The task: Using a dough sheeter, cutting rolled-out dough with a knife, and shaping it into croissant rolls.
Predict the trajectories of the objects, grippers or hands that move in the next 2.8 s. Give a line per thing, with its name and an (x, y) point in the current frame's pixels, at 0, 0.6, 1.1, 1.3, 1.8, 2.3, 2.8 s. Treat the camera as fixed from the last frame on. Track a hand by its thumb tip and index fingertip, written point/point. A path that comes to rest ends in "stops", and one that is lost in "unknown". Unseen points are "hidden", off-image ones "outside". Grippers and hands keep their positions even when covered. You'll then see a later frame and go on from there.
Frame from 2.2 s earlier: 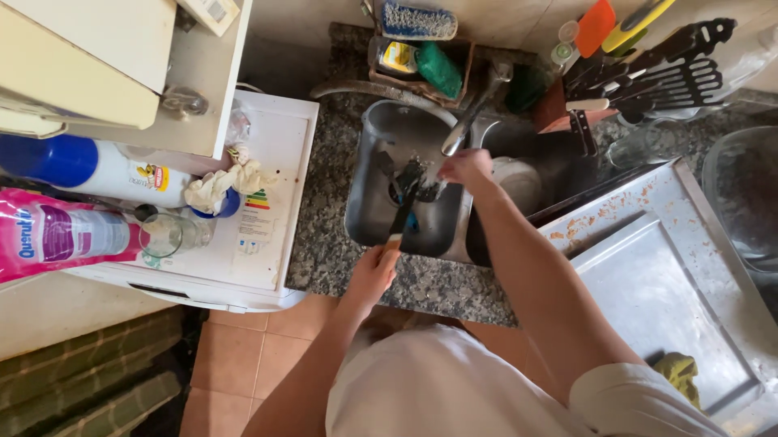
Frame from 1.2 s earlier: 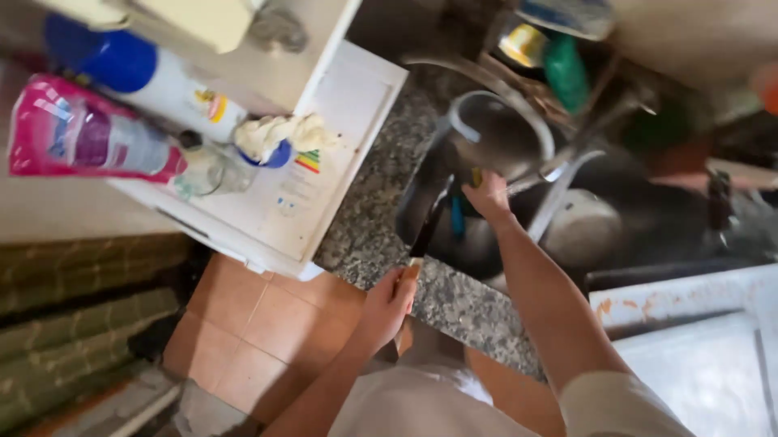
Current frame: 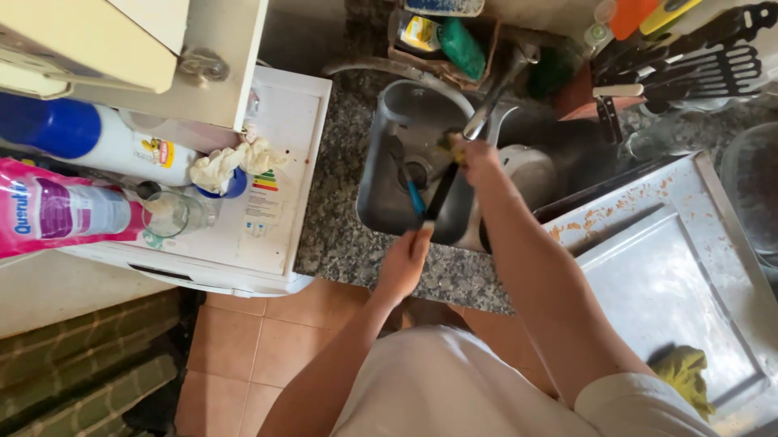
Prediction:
knife with light wooden handle: (435, 206) (441, 166) (405, 217) (408, 176) (507, 186) (663, 70) (644, 75)
yellow sponge: (455, 147) (438, 183) (446, 157) (431, 174) stops
left hand: (426, 238)/(424, 240) (432, 198)/(427, 197) (401, 254)/(401, 256) (413, 207)/(424, 214) (445, 239)/(441, 217) (365, 244)/(364, 226) (341, 262)/(340, 244)
right hand: (455, 137)/(460, 140) (433, 169)/(431, 171) (449, 147)/(445, 150) (449, 153)/(446, 156) (511, 195)/(518, 191) (682, 78)/(699, 78) (668, 55)/(707, 32)

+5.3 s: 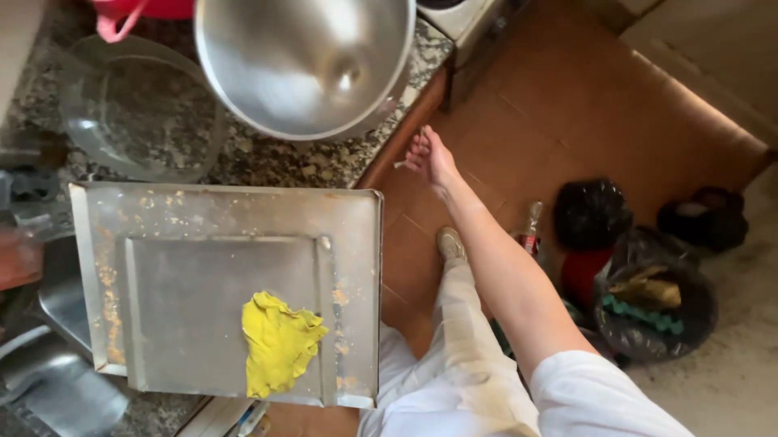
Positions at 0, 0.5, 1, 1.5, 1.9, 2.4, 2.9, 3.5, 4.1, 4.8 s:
wooden utensil drawer: (407, 131) (451, 175) (461, 171) (461, 171) (461, 171) (461, 171) (461, 171) (461, 171) (445, 159) hidden
chef's knife with dark brown handle: hidden hidden hidden hidden hidden (406, 198) (449, 211) (582, 230) (501, 208) (499, 182)
right hand: (430, 128)/(420, 141) (524, 194)/(503, 207) (434, 225)/(417, 212) (393, 221)/(413, 204) (390, 233)/(408, 210) (396, 236)/(416, 217) (512, 229)/(497, 224) (529, 245)/(524, 247) (494, 202)/(485, 202) (483, 214)/(485, 219)

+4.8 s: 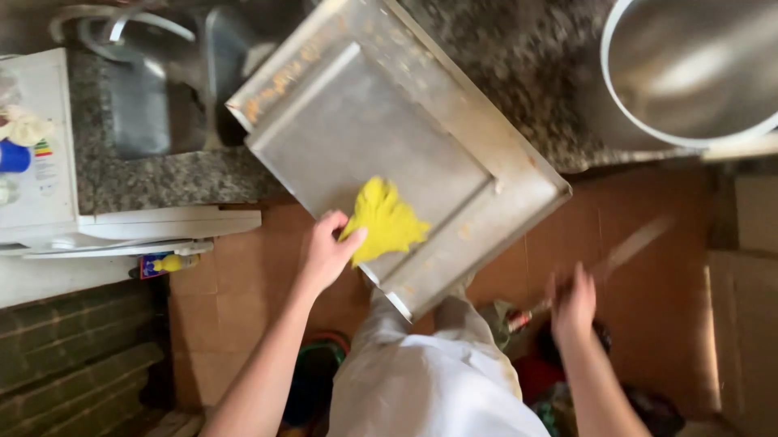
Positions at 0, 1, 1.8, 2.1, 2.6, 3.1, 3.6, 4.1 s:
chef's knife with dark brown handle: (614, 259) (348, 194) (414, 157) (436, 134) outside outside outside outside
yellow cleaning cloth: (384, 221) (364, 278) (352, 127) (372, 150) hidden hidden hidden hidden
left hand: (362, 234)/(347, 228) (303, 344)/(284, 285) (318, 164)/(281, 107) (187, 276)/(167, 262) outside outside outside outside
right hand: (579, 268)/(572, 273) (344, 288)/(337, 249) (429, 202)/(439, 174) (445, 180)/(445, 162) (7, 360)/(18, 365) outside outside outside

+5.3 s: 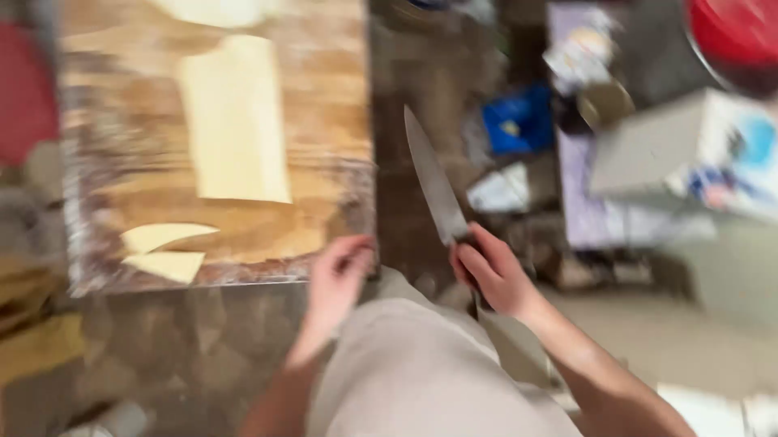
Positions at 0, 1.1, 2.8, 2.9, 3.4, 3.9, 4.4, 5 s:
chef's knife with dark brown handle: (440, 200) (298, 139) hidden (321, 178) (246, 187) (249, 186) (267, 181) (276, 177)
left hand: (369, 256)/(369, 239) (300, 221)/(290, 224) (266, 204)/(258, 209) (263, 202)/(258, 208) (265, 205)/(260, 208) (261, 200)/(236, 202) (268, 198)/(241, 203) (262, 190)/(255, 204)
right hand: (460, 248)/(457, 261) (336, 126)/(339, 114) (396, 28)/(391, 29) (352, 107)/(348, 102) (282, 181)/(288, 168) (285, 181)/(291, 170) (308, 172)/(305, 158) (322, 170)/(313, 154)

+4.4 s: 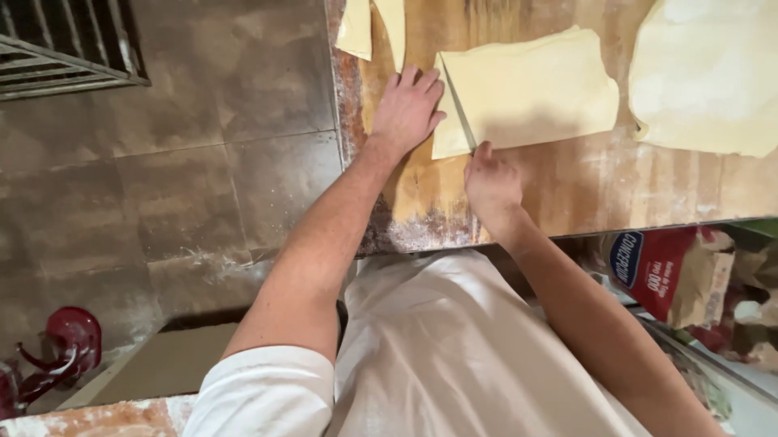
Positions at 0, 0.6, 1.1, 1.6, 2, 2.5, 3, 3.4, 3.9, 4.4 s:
chef's knife with dark brown handle: (461, 112) (463, 119) (494, 93) (479, 88) (479, 111) (503, 100) (494, 83) (499, 100) (501, 106) (529, 75)
dough triangle: (449, 131) (448, 113) (414, 156) (414, 156) (414, 156) (414, 156) hidden hidden hidden hidden
dough triangle: hidden hidden hidden (465, 88) (468, 89) (414, 147) (402, 113) stops
dough triangle: hidden hidden hidden hidden hidden hidden hidden (487, 120) (463, 129) (410, 102)
left hand: (443, 116)/(436, 84) (450, 105)/(433, 98) (447, 80)/(435, 42) (461, 64)/(452, 43) (462, 62)/(457, 47) (439, 114)/(434, 74) (484, 96)/(468, 90) (483, 96)/(470, 90) (460, 121)/(450, 99) (496, 48)/(496, 24)
right hand: (472, 160)/(487, 155) (472, 172)/(490, 161) (486, 142)/(503, 141) (475, 131)/(488, 128) (469, 156)/(487, 153) (499, 146)/(512, 141) (503, 124)/(514, 123) (512, 148)/(519, 143) (506, 151)/(522, 143) (522, 118)/(537, 118)

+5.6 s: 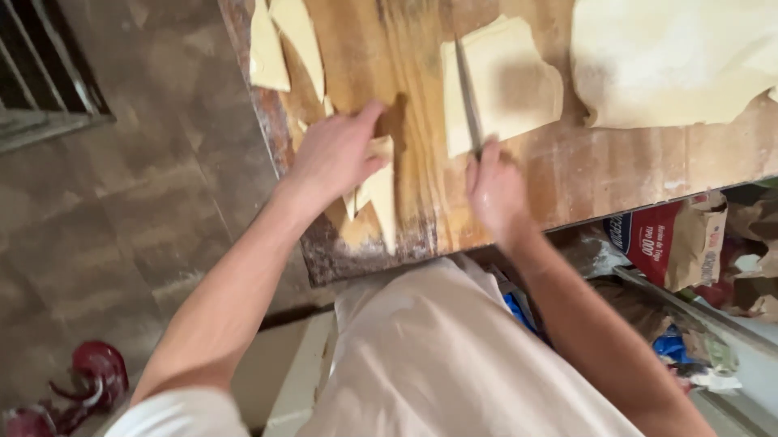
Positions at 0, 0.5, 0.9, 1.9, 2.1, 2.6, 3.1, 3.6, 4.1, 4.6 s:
chef's knife with dark brown handle: (470, 103) (464, 86) (478, 112) (495, 81) (485, 77) (486, 106) (514, 82) (501, 79) (509, 109) (531, 68)
dough triangle: (379, 182) (381, 160) stops
dough triangle: hidden hidden hidden (476, 85) (476, 85) (481, 81) (474, 192) stops
dough triangle: hidden hidden hidden hidden hidden hidden hidden (495, 115) (499, 125) (404, 110)
left hand: (399, 153)/(386, 119) (453, 105)/(439, 104) (448, 110)/(438, 107) (459, 59)/(452, 21) (458, 60)/(450, 40) (463, 67)/(457, 51) (468, 118)/(445, 96) (489, 91)/(472, 83) (496, 98)/(485, 87) (499, 43)/(489, 11)
right hand: (470, 159)/(488, 141) (476, 130)/(491, 125) (501, 156)/(508, 150) (495, 126)/(516, 116) (489, 125)/(505, 116) (482, 163)/(500, 153) (525, 129)/(540, 120) (515, 120)/(527, 114) (521, 151)/(537, 139) (528, 114)/(545, 110)

